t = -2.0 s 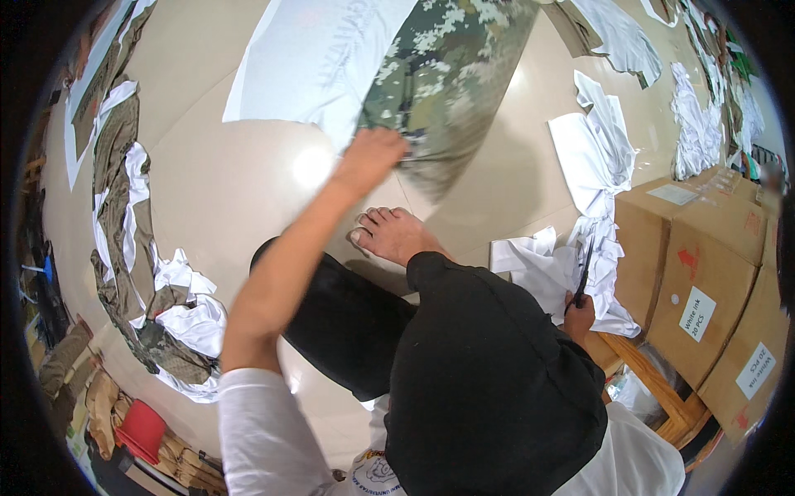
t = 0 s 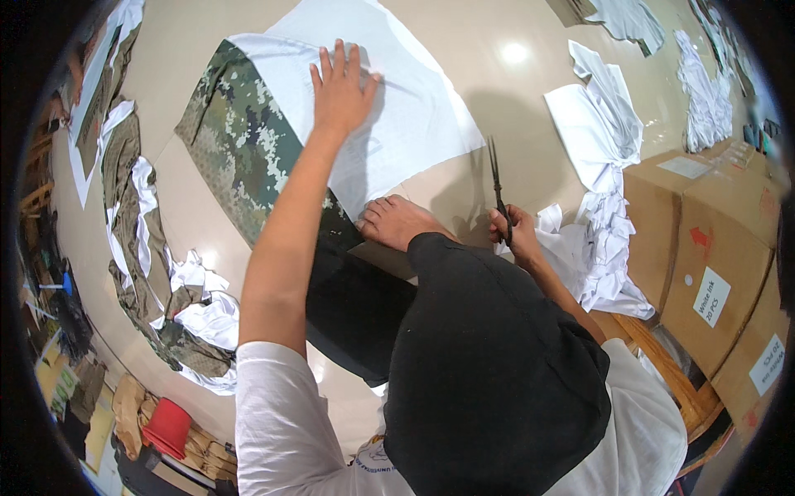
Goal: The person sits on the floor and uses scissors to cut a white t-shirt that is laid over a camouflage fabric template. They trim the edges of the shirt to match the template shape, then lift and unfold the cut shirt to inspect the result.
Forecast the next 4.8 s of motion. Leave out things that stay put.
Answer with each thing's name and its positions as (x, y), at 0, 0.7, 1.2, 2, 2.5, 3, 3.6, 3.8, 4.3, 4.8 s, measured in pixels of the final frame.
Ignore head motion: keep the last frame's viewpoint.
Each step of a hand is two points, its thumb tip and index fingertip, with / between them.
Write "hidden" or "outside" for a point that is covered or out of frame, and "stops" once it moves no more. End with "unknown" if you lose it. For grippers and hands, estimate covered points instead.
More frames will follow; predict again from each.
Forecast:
black scissors: (499, 196) (485, 213) (483, 209) (475, 194) (474, 192) (474, 193) (472, 182) stops
white and camouflage shirt panel: (320, 134) (332, 94) (330, 104) stops
left hand: (375, 74)/(349, 43) (388, 39)/(373, 13) (446, 159)/(442, 143) (394, 129)/(388, 110) unknown
right hand: (490, 210)/(494, 220) (481, 232)/(489, 243) (476, 226)/(487, 239) (468, 211)/(477, 225) (467, 211)/(477, 224) (467, 214)/(478, 226) (465, 202)/(474, 215) stops

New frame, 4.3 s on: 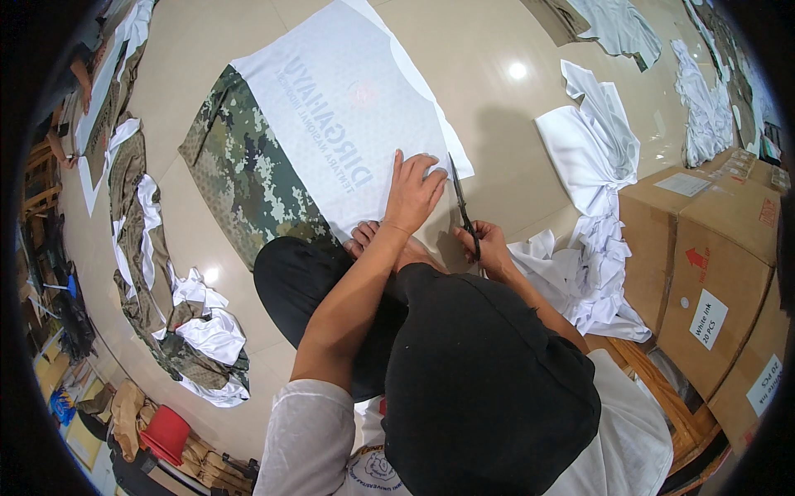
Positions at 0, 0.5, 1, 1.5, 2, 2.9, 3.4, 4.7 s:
black scissors: (462, 206) (463, 202) (461, 193) (461, 189) (459, 189) (456, 174) (455, 175) (453, 160)
right hand: (455, 230)/(465, 239) (457, 226)/(466, 236) (454, 216)/(462, 227) (454, 213)/(462, 223) (453, 216)/(465, 226) (449, 197)/(459, 208) (450, 200)/(461, 210) (448, 183)/(459, 194)

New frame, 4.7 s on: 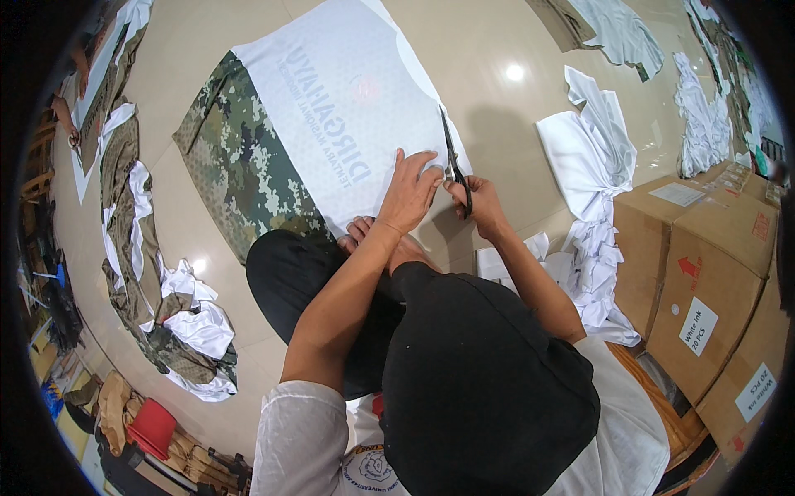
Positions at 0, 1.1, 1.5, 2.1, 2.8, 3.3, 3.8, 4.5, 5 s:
black scissors: (452, 159) (452, 150) (451, 143) (452, 142) (482, 116) (476, 114) (472, 113) stops
right hand: (447, 182)/(456, 193) (445, 175)/(456, 184) (446, 170)/(455, 179) (447, 168)/(455, 176) (498, 138)/(508, 141) (494, 133)/(506, 135) (492, 135)/(499, 138) (493, 137)/(500, 138) (491, 142)/(502, 146)

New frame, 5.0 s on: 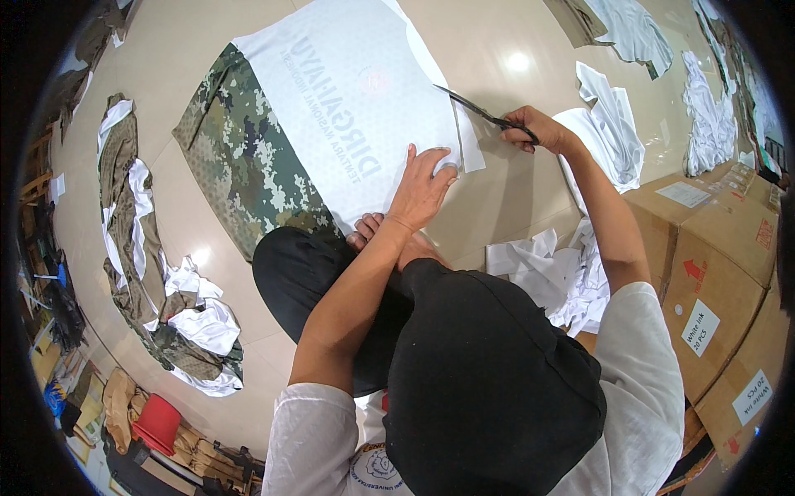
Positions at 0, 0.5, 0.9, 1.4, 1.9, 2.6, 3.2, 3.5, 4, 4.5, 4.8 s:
black scissors: (482, 113) (479, 118) (475, 120) (464, 112) (462, 112) (462, 121) (461, 118) (461, 115) (461, 119) (459, 117) (456, 115)
right hand: (502, 137)/(513, 142) (493, 143)/(506, 148) (487, 147)/(500, 154) (474, 136)/(488, 148) (467, 137)/(482, 146) (463, 143)/(473, 152) (460, 136)/(470, 147) (454, 127)/(464, 137) (449, 130)/(458, 138) (442, 119)/(450, 133) (437, 113)/(443, 126)

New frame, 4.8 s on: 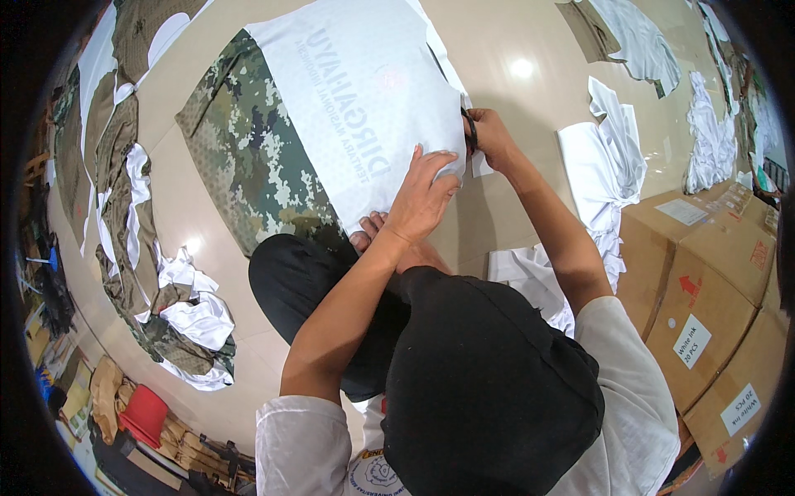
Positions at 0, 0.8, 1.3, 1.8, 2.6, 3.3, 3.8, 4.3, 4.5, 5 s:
black scissors: (468, 120) (464, 124) (450, 90) (449, 93) (440, 74) (431, 55) (427, 56) (427, 57) (426, 58) (432, 61)
white and camouflage shirt panel: (325, 108) (323, 106) (319, 106) (316, 105) stops
left hand: (452, 190)/(454, 183) (445, 188)/(446, 180) (435, 184)/(434, 177) (432, 184)/(432, 178) (424, 182)/(421, 175) stops
right hand: (451, 117)/(454, 130) (444, 124)/(442, 131) (441, 105)/(438, 117) (433, 108)/(431, 113) (429, 110)/(427, 116) (423, 95)/(418, 101) (414, 95)/(413, 99) (414, 95)/(411, 99) (415, 90)/(410, 97) (425, 83)/(419, 94)

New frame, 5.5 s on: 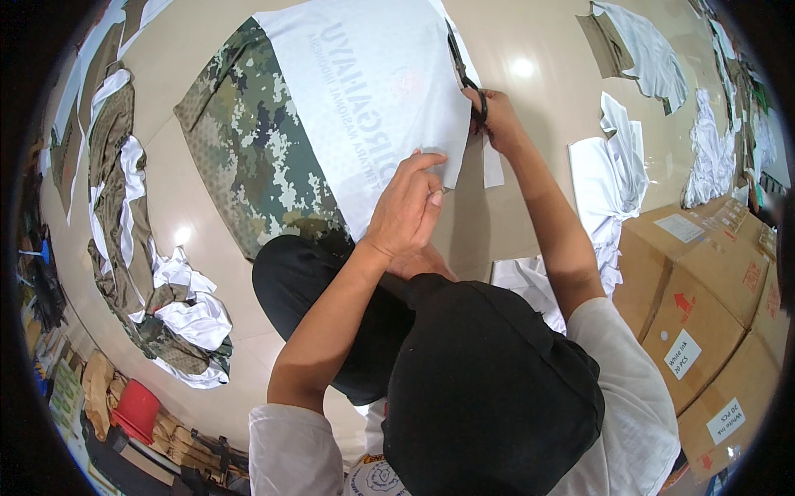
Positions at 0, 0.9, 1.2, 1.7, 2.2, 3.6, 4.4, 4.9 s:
black scissors: (463, 72) (476, 56) (477, 57) (478, 57) (477, 57) (469, 47) (460, 38) (452, 24)
right hand: (461, 91)/(462, 106) (481, 81)/(493, 91) (482, 82)/(497, 91) (484, 83)/(501, 92) (482, 83)/(497, 91) (472, 73)/(488, 80) (462, 62)/(477, 68) (454, 44)/(469, 54)

